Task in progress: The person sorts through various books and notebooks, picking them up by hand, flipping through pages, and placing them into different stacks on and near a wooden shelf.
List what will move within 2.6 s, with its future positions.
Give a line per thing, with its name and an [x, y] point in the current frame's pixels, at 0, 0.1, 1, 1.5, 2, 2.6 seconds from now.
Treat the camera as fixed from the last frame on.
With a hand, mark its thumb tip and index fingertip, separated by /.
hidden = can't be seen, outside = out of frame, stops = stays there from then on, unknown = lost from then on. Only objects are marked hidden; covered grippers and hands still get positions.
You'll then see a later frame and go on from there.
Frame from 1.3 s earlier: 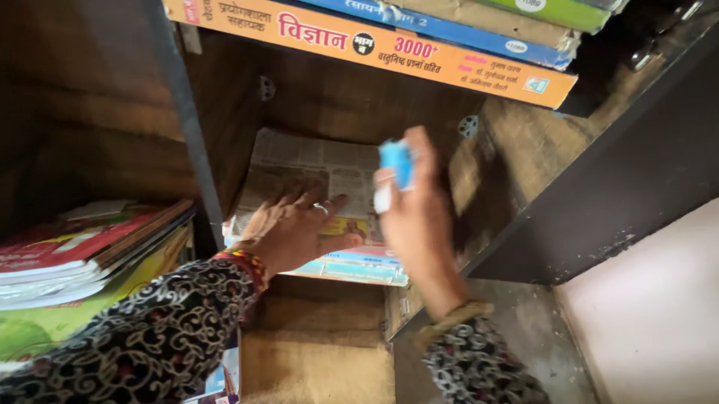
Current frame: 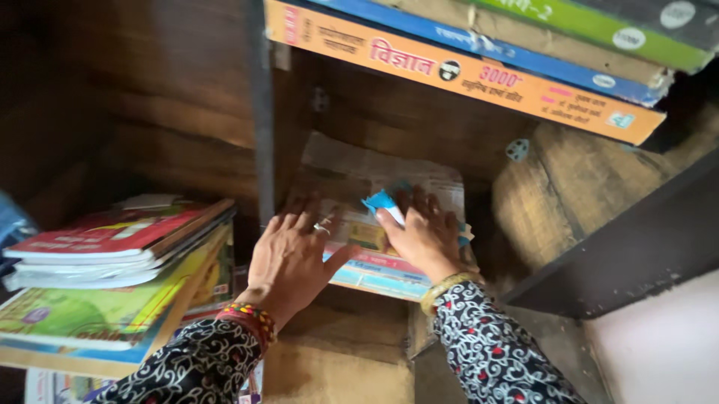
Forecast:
blue and white cloth: [388, 209] [369, 217] [220, 266] [112, 271] [172, 247] [162, 252]
left hand: [357, 251]/[335, 210] [349, 258]/[330, 219] [197, 251]/[186, 216] [16, 242]/[58, 223] [7, 233]/[31, 232] [121, 248]/[111, 220]
right hand: [378, 210]/[401, 183] [365, 224]/[389, 236] [221, 224]/[204, 235] [122, 226]/[110, 241] [173, 206]/[167, 221] [147, 224]/[157, 247]

